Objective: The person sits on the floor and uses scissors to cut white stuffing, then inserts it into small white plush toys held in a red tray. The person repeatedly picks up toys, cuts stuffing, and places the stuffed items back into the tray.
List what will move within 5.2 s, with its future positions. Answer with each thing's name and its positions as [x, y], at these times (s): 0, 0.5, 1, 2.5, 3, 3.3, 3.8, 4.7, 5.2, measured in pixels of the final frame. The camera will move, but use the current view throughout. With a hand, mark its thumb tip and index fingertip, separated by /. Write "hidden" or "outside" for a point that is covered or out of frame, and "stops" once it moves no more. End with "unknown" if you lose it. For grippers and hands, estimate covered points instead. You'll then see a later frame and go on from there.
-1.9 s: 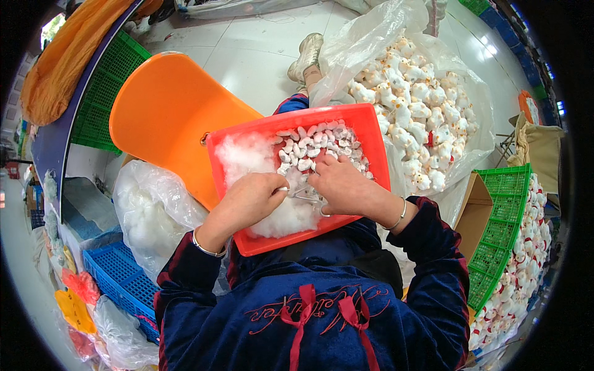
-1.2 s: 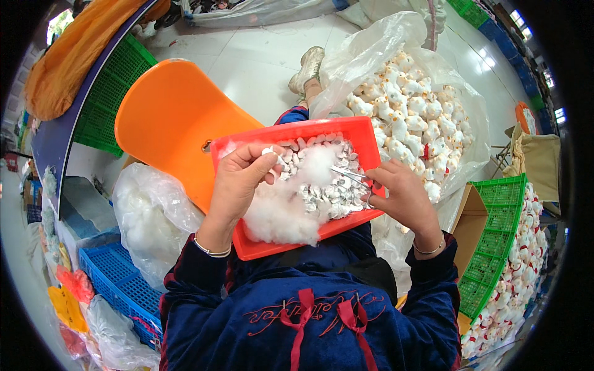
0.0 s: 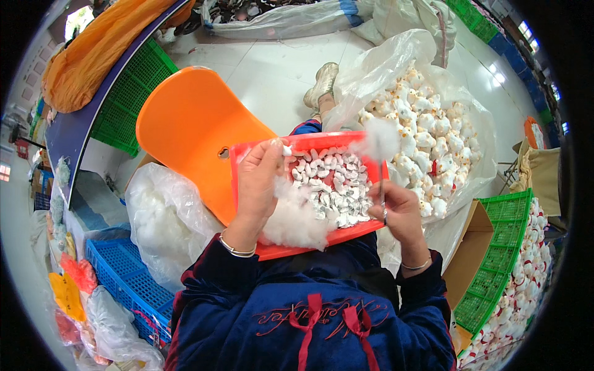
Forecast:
metal scissor-handled forceps: [381, 181] [351, 193] [349, 197] [351, 195] [344, 194] [349, 185] [354, 189] [343, 186] [341, 188]
small white plush piece: [285, 150] [307, 165] [309, 167] [316, 179] [298, 163] [307, 168] [302, 176] stops
tuft of white stuffing: [379, 139] [327, 172] [326, 176] [325, 181] [310, 168] [319, 162] [322, 165] [325, 160] [327, 161]
left hand: [277, 147]/[287, 146] [310, 169]/[313, 162] [311, 173]/[314, 172] [316, 182]/[316, 182] [302, 170]/[302, 172] [310, 171]/[311, 171] [304, 179]/[306, 175] [304, 176]/[305, 171] [302, 174]/[306, 171]
right hand: [359, 217]/[362, 201] [358, 214]/[361, 195] [357, 217]/[360, 198] [366, 219]/[367, 198] [364, 216]/[367, 185] [365, 211]/[366, 190] [369, 215]/[373, 199] [368, 213]/[368, 189] [364, 216]/[365, 197]

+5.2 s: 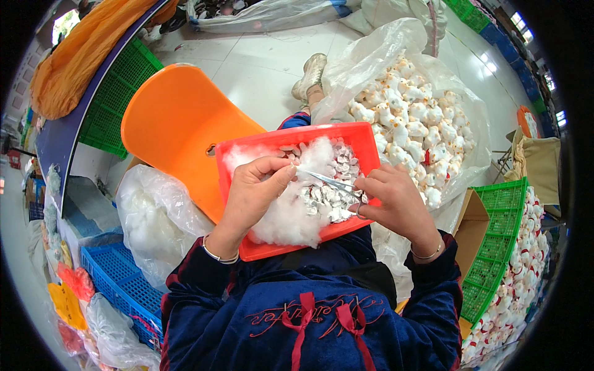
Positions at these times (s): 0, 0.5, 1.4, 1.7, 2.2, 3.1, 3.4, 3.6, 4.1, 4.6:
metal scissor-handled forceps: [332, 183] [336, 192] [342, 193] [337, 188] [341, 200] [343, 175] [334, 187] [327, 192] [332, 187] [333, 186]
small white plush piece: [293, 169] [291, 172] [289, 175] [294, 172] [289, 172] [282, 173] [298, 175] [298, 179] [293, 174] [291, 170]
tuft of white stuffing: [317, 156] [313, 162] [310, 170] [316, 175] [312, 176] [302, 178] [316, 174] [314, 181] [305, 185] [304, 186]
left hand: [291, 170]/[296, 167] [292, 174]/[295, 174] [298, 182]/[298, 177] [300, 177]/[300, 173] [296, 176]/[295, 170] [292, 176]/[292, 175] [295, 174]/[297, 175] [296, 177]/[297, 176] [294, 178]/[295, 173] [290, 175]/[295, 170]
right hand: [357, 211]/[358, 192] [362, 220]/[360, 190] [365, 218]/[365, 187] [365, 213]/[364, 184] [358, 225]/[359, 198] [363, 210]/[361, 181] [357, 214]/[354, 190] [352, 218]/[349, 194] [357, 213]/[354, 192] [355, 212]/[354, 188]

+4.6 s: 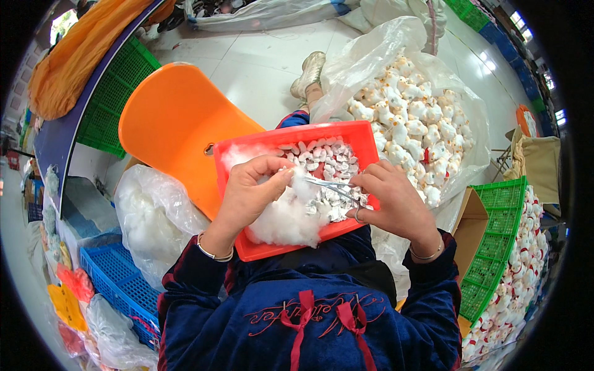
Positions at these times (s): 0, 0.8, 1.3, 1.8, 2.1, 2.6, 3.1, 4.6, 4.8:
metal scissor-handled forceps: [332, 185] [333, 186] [325, 184] [330, 186] [326, 182] [330, 183] [333, 175] [314, 181] [318, 178]
small white plush piece: [290, 170] [292, 171] [285, 177] [298, 176] [288, 168] [291, 175] [291, 161] [283, 160] [281, 162]
tuft of white stuffing: [303, 185] [306, 183] [301, 185] [308, 187] [302, 182] [307, 187] [301, 171] [295, 161] [293, 161]
left hand: [289, 174]/[293, 169] [291, 175]/[295, 168] [290, 180]/[291, 172] [295, 180]/[300, 173] [290, 174]/[293, 167] [294, 175]/[293, 173] [292, 161]/[290, 166] [283, 161]/[283, 160] [286, 164]/[286, 163]
right hand: [355, 211]/[354, 188] [351, 212]/[350, 190] [356, 210]/[353, 182] [351, 210]/[349, 190] [347, 208]/[345, 185] [357, 206]/[354, 184] [358, 200]/[356, 179] [326, 218]/[328, 179] [334, 213]/[333, 180]

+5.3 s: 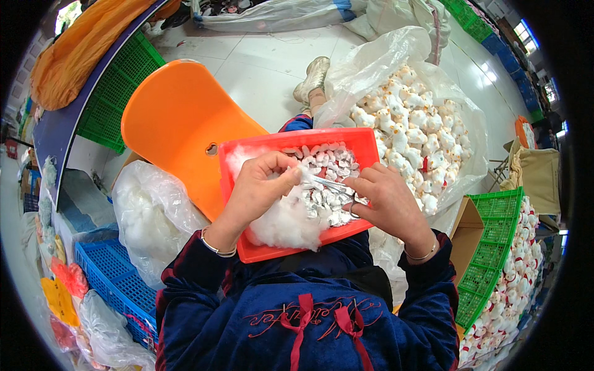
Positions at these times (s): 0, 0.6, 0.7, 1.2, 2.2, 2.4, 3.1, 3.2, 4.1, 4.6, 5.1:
metal scissor-handled forceps: [330, 185] [327, 180] [327, 181] [309, 189] [322, 163] [318, 169] [325, 172] [325, 168] [321, 183] [318, 177] [315, 175]
small white plush piece: [298, 170] [288, 164] [291, 163] [298, 141] [293, 140] [293, 138] [288, 160] [288, 158] [290, 171] [283, 163] [280, 165]
tuft of white stuffing: [305, 173] [299, 167] [301, 166] [303, 151] [301, 137] hidden hidden hidden hidden hidden hidden
left hand: [298, 173]/[299, 170] [291, 168]/[291, 163] [294, 168]/[295, 164] [296, 159]/[296, 149] [296, 145]/[296, 135] [294, 150]/[296, 143] [286, 155]/[290, 157] [287, 153]/[290, 155] [287, 163]/[288, 166] [282, 158]/[286, 160] [278, 161]/[280, 166]
right hand: [350, 210]/[348, 186] [346, 211]/[347, 189] [345, 213]/[347, 193] [300, 222]/[303, 217] [330, 204]/[339, 181] [322, 204]/[328, 184] [347, 204]/[351, 174] [345, 203]/[351, 170] [342, 209]/[343, 182] [336, 204]/[338, 181] [336, 210]/[340, 181]

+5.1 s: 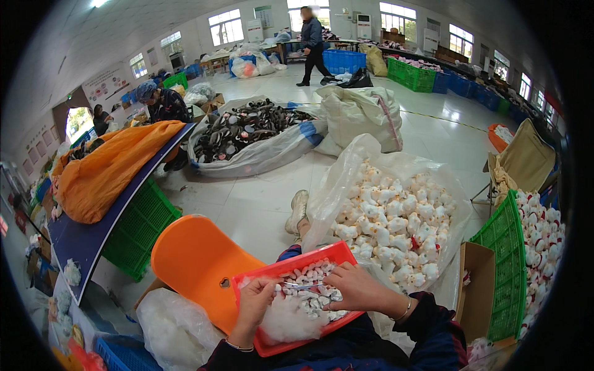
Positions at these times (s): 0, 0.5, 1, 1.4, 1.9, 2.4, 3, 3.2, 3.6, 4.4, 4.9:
metal scissor-handled forceps: [304, 287] [309, 294] [305, 294] [311, 297] [315, 299] [311, 293] [310, 288] [318, 293] [313, 294] [308, 287] [307, 296]
small white plush piece: [278, 286] [289, 288] [280, 285] [284, 289] [290, 290] [285, 287] [287, 285] [293, 290] [287, 282] stops
left hand: [275, 283]/[278, 286] [285, 285]/[287, 286] [282, 287]/[286, 282] [287, 288]/[291, 283] [291, 292]/[293, 288] [287, 288]/[289, 285] [283, 283]/[287, 283] [293, 288]/[295, 286] [289, 289]/[293, 278] [281, 287]/[284, 278] [284, 287]/[288, 279]
right hand: [327, 307]/[325, 286] [329, 306]/[325, 293] [322, 315]/[323, 302] [324, 316]/[326, 303] [331, 315]/[332, 303] [331, 313]/[331, 297] [331, 304]/[329, 289] [335, 307]/[333, 294] [326, 312]/[325, 296] [330, 302]/[324, 284] [320, 315]/[318, 302]

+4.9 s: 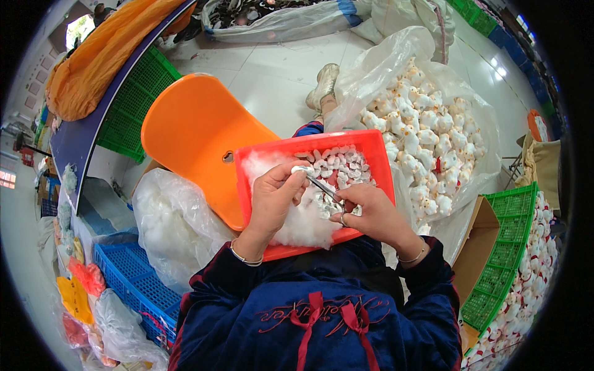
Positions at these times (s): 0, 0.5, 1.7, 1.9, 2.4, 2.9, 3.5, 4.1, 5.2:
metal scissor-handled forceps: [326, 190] [322, 192] [325, 188] [325, 190] [330, 188] [331, 176] [331, 160] [335, 171] [360, 186]
small white plush piece: [301, 171] [299, 166] [309, 163] [308, 164] [315, 162] [314, 170] [312, 178] [311, 186] hidden
left hand: [300, 174]/[307, 164] [294, 167]/[302, 162] [305, 161]/[310, 163] [305, 161]/[310, 159] [310, 159]/[314, 159] [295, 156]/[301, 159] [311, 175]/[315, 173] [312, 183]/[312, 176] [309, 169]/[314, 170]
right hand: [336, 219]/[337, 201] [328, 225]/[333, 209] [326, 220]/[332, 203] [325, 224]/[330, 206] [329, 219]/[335, 205] [324, 223]/[333, 208] [319, 190]/[323, 188] [326, 194]/[327, 190] [381, 204]/[385, 192]

